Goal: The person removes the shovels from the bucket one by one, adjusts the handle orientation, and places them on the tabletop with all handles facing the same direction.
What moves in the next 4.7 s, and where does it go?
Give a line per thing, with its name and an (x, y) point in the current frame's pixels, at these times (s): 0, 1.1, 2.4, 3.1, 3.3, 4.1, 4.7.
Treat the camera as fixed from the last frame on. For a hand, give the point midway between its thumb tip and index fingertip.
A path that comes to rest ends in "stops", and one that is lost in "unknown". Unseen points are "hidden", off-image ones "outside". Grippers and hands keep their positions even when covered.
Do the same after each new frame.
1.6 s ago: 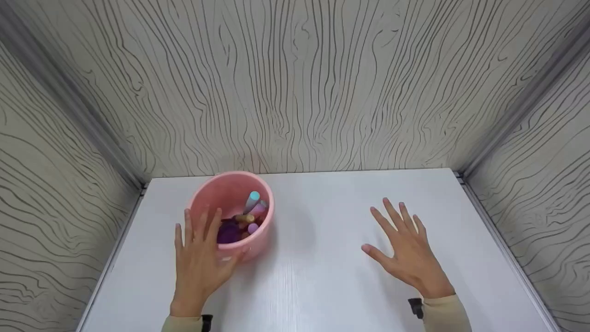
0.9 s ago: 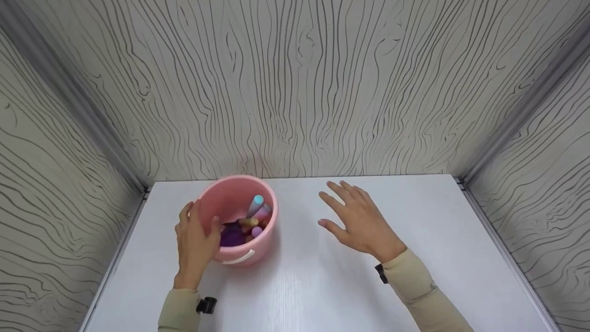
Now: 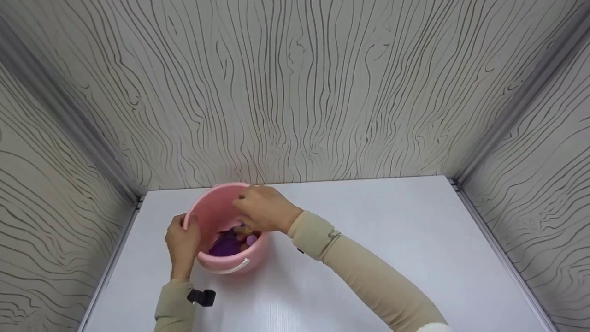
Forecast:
dark blue shovel with wooden handle: hidden hidden (231, 214) (262, 183) (273, 178) (299, 185) (308, 197)
right hand: (247, 222) (242, 235) (247, 226) (270, 193) (282, 189) (306, 195) (313, 207)

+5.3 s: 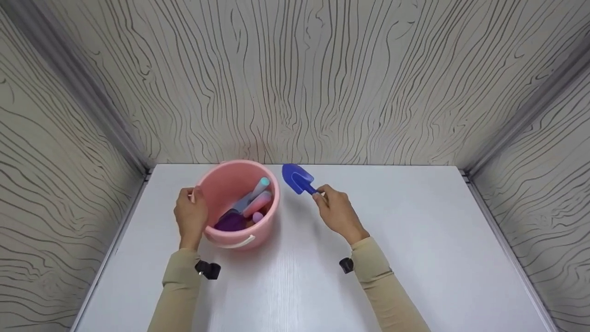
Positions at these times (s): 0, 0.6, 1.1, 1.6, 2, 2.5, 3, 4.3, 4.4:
dark blue shovel with wooden handle: (313, 192) (314, 203) (312, 215) (314, 220) (313, 225) (310, 227) (307, 227) (303, 243) (303, 243)
right hand: (321, 203) (323, 214) (323, 224) (322, 233) (319, 237) (317, 240) (315, 240) (319, 228) (318, 219)

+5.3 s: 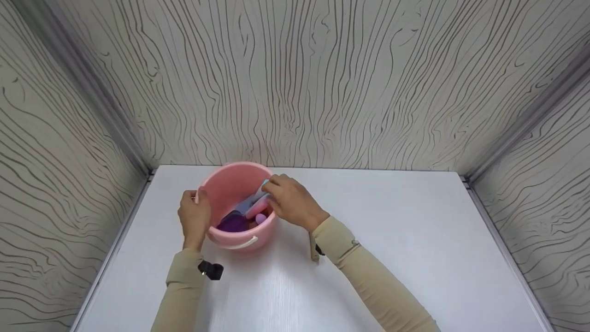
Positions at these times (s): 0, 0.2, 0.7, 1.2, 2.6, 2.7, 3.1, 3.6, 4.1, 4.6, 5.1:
purple shovel with pink handle: (245, 217) (245, 217) (245, 217) (245, 217) (239, 207) (239, 207) (245, 199) (255, 189) (268, 171) (291, 169) (313, 174)
right hand: (272, 204) (265, 209) (253, 219) (253, 220) (263, 211) (262, 211) (263, 206) (271, 200) (284, 187) (305, 188) (324, 195)

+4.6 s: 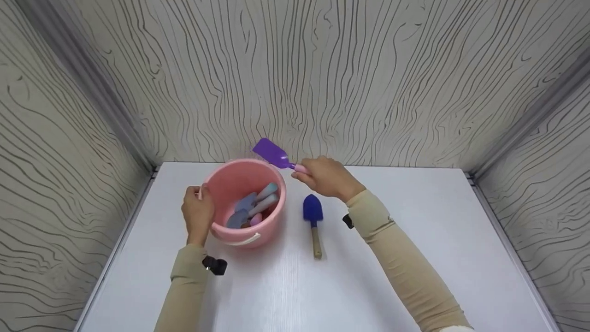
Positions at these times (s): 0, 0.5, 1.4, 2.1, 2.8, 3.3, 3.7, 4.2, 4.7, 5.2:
purple shovel with pink handle: (293, 166) (315, 171) (341, 186) (345, 200) (346, 214) (342, 217) stops
right hand: (307, 185) (326, 192) (351, 204) (354, 219) (355, 231) (351, 232) (350, 234) (346, 235) (347, 241) (348, 235)

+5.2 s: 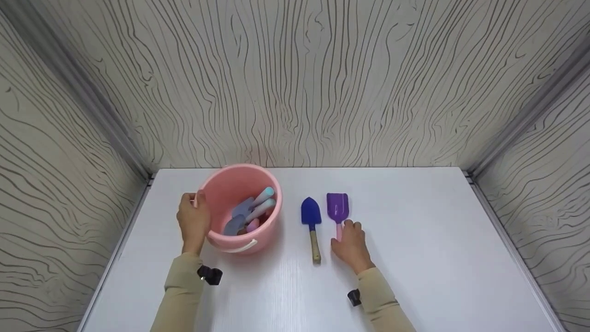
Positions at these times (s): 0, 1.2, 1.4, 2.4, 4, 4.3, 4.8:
right hand: (347, 237) (284, 199) (268, 205) (258, 206) unknown

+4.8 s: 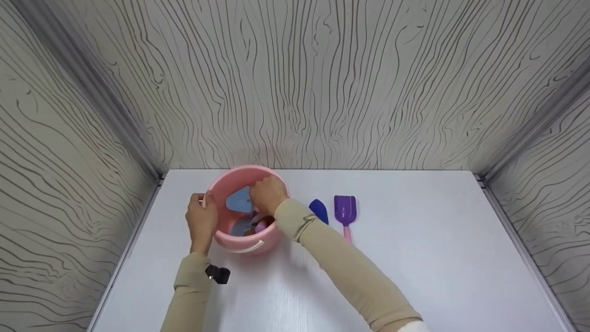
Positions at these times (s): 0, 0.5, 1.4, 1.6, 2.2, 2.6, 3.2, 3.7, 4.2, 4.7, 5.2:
light blue shovel: (252, 197) (254, 192) (278, 184) (293, 179) (344, 180) (363, 184) (379, 200) (383, 210) (379, 218) (378, 222) (377, 226)
right hand: (269, 207) (269, 203) (286, 196) (299, 190) (346, 193) (368, 198) (384, 211) (388, 221) (385, 230) (385, 233) (384, 237)

